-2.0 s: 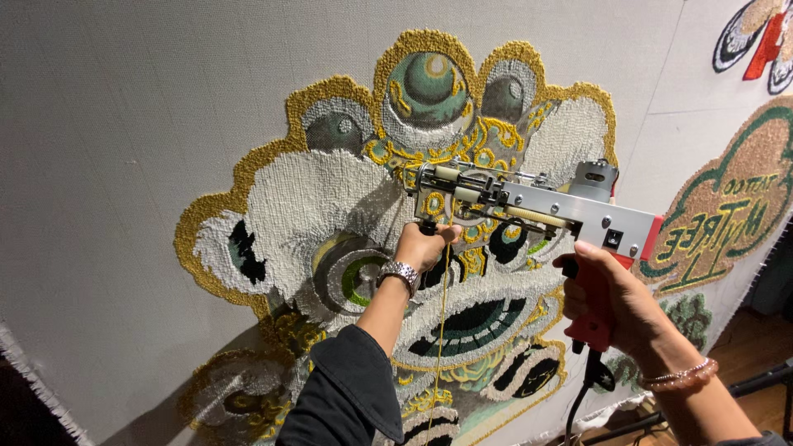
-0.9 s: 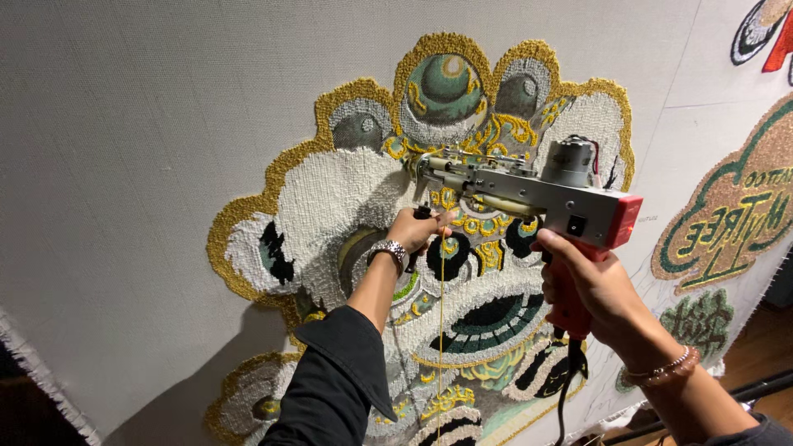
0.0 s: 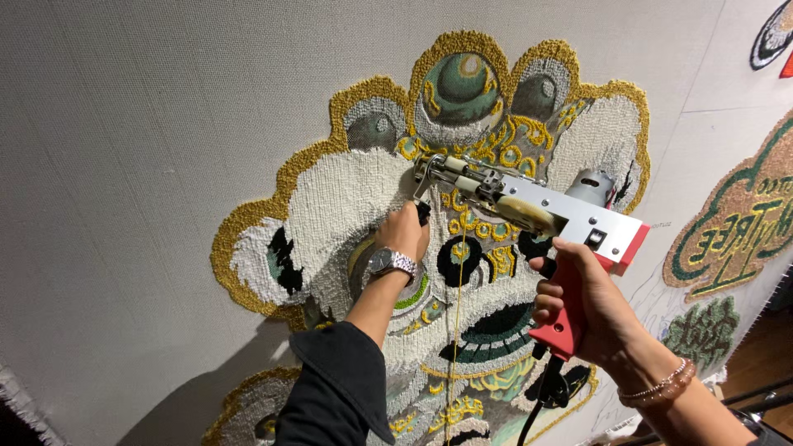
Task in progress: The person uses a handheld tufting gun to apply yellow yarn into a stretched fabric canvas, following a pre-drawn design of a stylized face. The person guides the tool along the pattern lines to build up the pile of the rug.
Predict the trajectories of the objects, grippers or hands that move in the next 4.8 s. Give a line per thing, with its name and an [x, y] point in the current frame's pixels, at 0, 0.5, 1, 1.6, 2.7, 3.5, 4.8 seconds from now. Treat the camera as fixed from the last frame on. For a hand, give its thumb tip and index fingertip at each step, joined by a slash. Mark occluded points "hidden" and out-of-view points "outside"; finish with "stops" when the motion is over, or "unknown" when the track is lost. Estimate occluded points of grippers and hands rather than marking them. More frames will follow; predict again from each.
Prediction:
red and silver tufting gun: [539, 208] [536, 197] [542, 192] [534, 190] [514, 182] [608, 177] [610, 203]
yellow yarn strand: [458, 297] [468, 298] [475, 289] [460, 264] [458, 256] [480, 308] [495, 296]
left hand: [416, 217]/[411, 223] [411, 201]/[410, 214] [431, 206]/[418, 205] [434, 203]/[426, 206] [442, 195]/[436, 211] [505, 210]/[500, 223] [413, 201]/[410, 153]
right hand: [559, 243]/[537, 263] [552, 228]/[531, 249] [543, 227]/[533, 250] [540, 237]/[564, 254] [587, 211]/[562, 160] [648, 227]/[661, 231] [649, 247]/[623, 235]

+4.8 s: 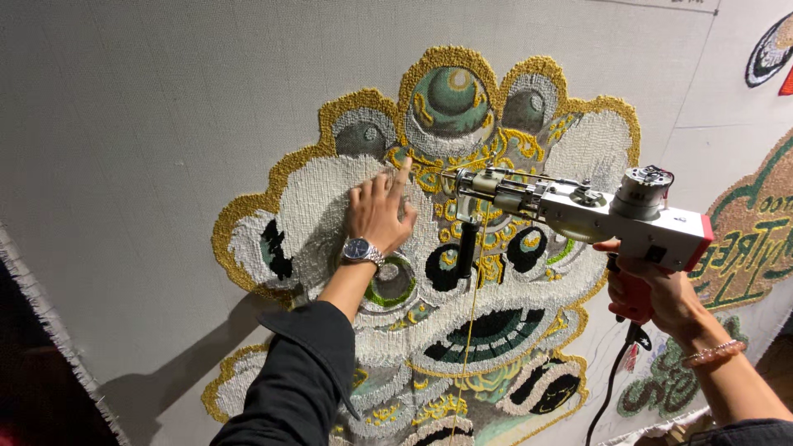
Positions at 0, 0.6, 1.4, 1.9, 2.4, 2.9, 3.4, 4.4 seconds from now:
red and silver tufting gun: [587, 214] [578, 216] [572, 212] [573, 200] [573, 197] [570, 195] [539, 178] [505, 184]
yellow yarn strand: [476, 297] [461, 323] [465, 323] [460, 320] [461, 313] [457, 312] [445, 304] [423, 289]
left hand: [404, 203]/[402, 158] [481, 252]/[485, 241] [475, 253]/[469, 256] [475, 254]/[462, 257] [482, 239]/[476, 245] [478, 227]/[473, 234] [458, 215]/[449, 230] [443, 203]/[420, 214]
right hand: [621, 258]/[600, 245] [612, 254]/[586, 246] [613, 249]/[584, 238] [607, 239]/[583, 231] [610, 239]/[585, 228] [601, 233]/[586, 224] [566, 224]/[575, 195] [565, 218]/[556, 162]

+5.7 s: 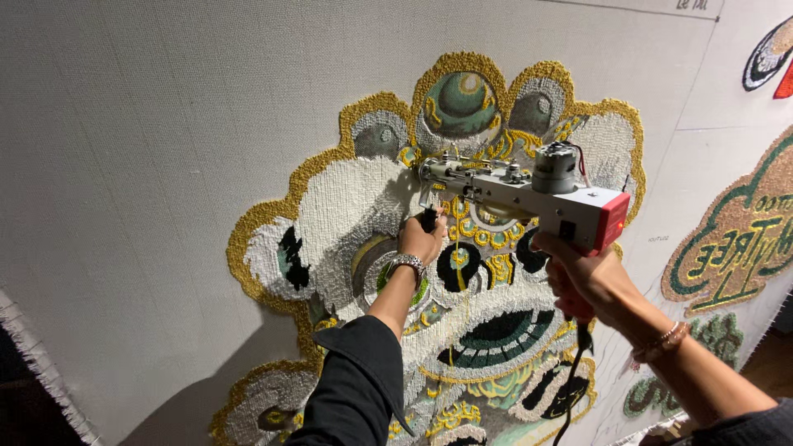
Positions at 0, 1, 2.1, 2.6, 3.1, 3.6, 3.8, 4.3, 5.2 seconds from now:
red and silver tufting gun: [527, 198] [526, 208] [595, 226] [607, 219] [604, 233] [597, 232] [594, 233] [594, 240] [598, 279]
yellow yarn strand: [449, 297] [454, 306] [494, 326] [496, 319] [510, 319] [506, 316] [507, 315] [507, 320] [499, 360]
left hand: [442, 220]/[439, 217] [427, 224]/[423, 222] [516, 242]/[504, 234] [516, 231]/[503, 239] [427, 191]/[414, 180] [425, 186]/[422, 188] [430, 207]/[424, 205] [425, 200]/[417, 172] [498, 300]/[482, 290]
right hand: [541, 240]/[553, 269] [542, 232]/[527, 259] [651, 266]/[637, 284] [656, 267]/[602, 272] [645, 274]/[594, 278] [639, 276]/[587, 280] [638, 279]/[588, 282] [638, 284]/[589, 288] [655, 322]/[600, 326]

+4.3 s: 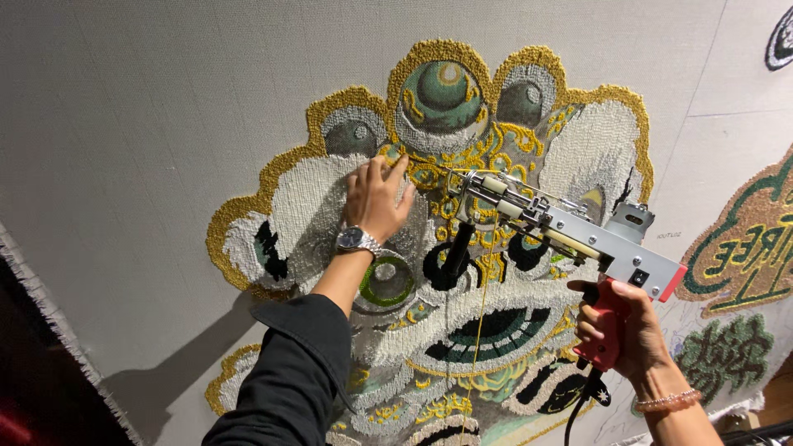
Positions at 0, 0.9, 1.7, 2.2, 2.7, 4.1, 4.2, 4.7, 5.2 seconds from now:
red and silver tufting gun: [577, 235] [578, 275] [612, 316] [628, 328] [634, 338] [633, 277] [615, 266] [456, 222] [512, 287]
yellow yarn strand: [482, 310] [473, 348] [497, 398] [518, 412] [525, 425] [549, 391] [556, 353] [566, 373] [543, 387]
left hand: [410, 186]/[403, 158] [475, 289]/[465, 279] [509, 327]/[511, 333] [521, 352]/[527, 349] [531, 357]/[531, 355] [559, 301]/[562, 305] [533, 286]/[540, 290] [439, 274]/[434, 269] [490, 316]/[484, 311]
right hand: [615, 284]/[569, 284] [626, 324]/[575, 323] [673, 360]/[616, 366] [691, 372]/[645, 381] [696, 384]/[642, 391] [547, 405]/[549, 412] [575, 426]/[604, 435] outside [726, 312]/[714, 290]

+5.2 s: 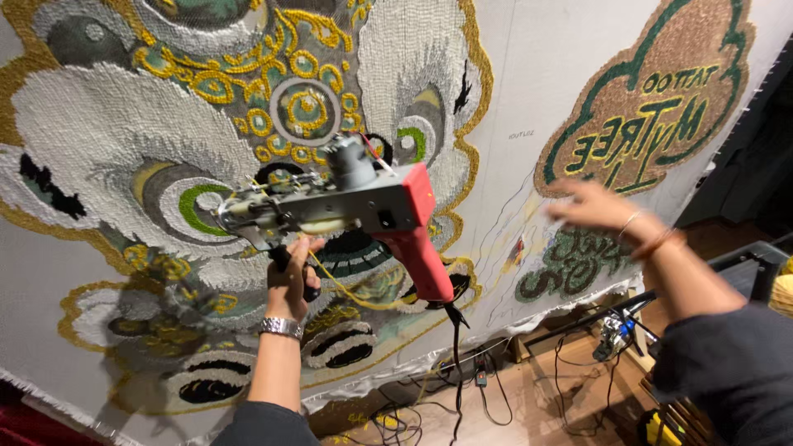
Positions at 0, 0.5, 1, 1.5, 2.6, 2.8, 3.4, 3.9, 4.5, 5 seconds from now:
red and silver tufting gun: [335, 208] [442, 235] [463, 276] [458, 307] [452, 360] [449, 357] [454, 331] stops
yellow yarn strand: [365, 304] [392, 334] [389, 354] [405, 380] [388, 409] [387, 406] [392, 386] [399, 380] stops
left hand: [303, 242]/[309, 237] [379, 257]/[384, 254] [397, 293]/[397, 288] [399, 333]/[395, 341] [390, 371]/[393, 373] [389, 370]/[391, 372] [395, 340]/[401, 342] [405, 343]/[407, 349] stops
right hand: [549, 209]/[550, 188] [496, 257]/[483, 266] [504, 291]/[486, 302] [498, 327]/[482, 333] [478, 381]/[471, 383] [482, 380]/[474, 384] [480, 356]/[470, 361] [472, 364]/[476, 372] [469, 363]/[476, 359] [471, 363]/[473, 364]

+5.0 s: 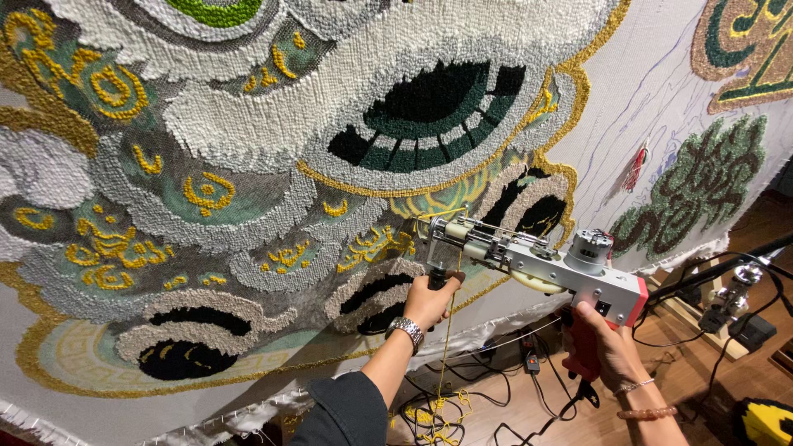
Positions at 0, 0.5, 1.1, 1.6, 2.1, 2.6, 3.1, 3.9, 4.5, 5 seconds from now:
red and silver tufting gun: [545, 269] [542, 266] [531, 259] [489, 245] [481, 250] [478, 253] [473, 252] [478, 247] [496, 247] [563, 262]
yellow yarn strand: [446, 337] [445, 337] [440, 331] [422, 316] [418, 318] [428, 306] [435, 310] [403, 317] [422, 312] [438, 354]
left hand: [461, 276]/[456, 293] [458, 275]/[454, 288] [452, 268]/[448, 279] [428, 248]/[422, 253] [410, 242]/[402, 259] [414, 240]/[408, 251] [416, 238]/[409, 253] [414, 236]/[409, 249] [430, 241]/[428, 228] [478, 269]/[478, 268]
right hand: [582, 307]/[576, 314] [579, 303]/[569, 314] [565, 297]/[561, 302] [503, 295]/[511, 296] [487, 302]/[492, 307] [482, 302]/[492, 284] [484, 301]/[503, 296] [482, 298]/[496, 280] [502, 297]/[509, 307] [592, 309]/[579, 315]

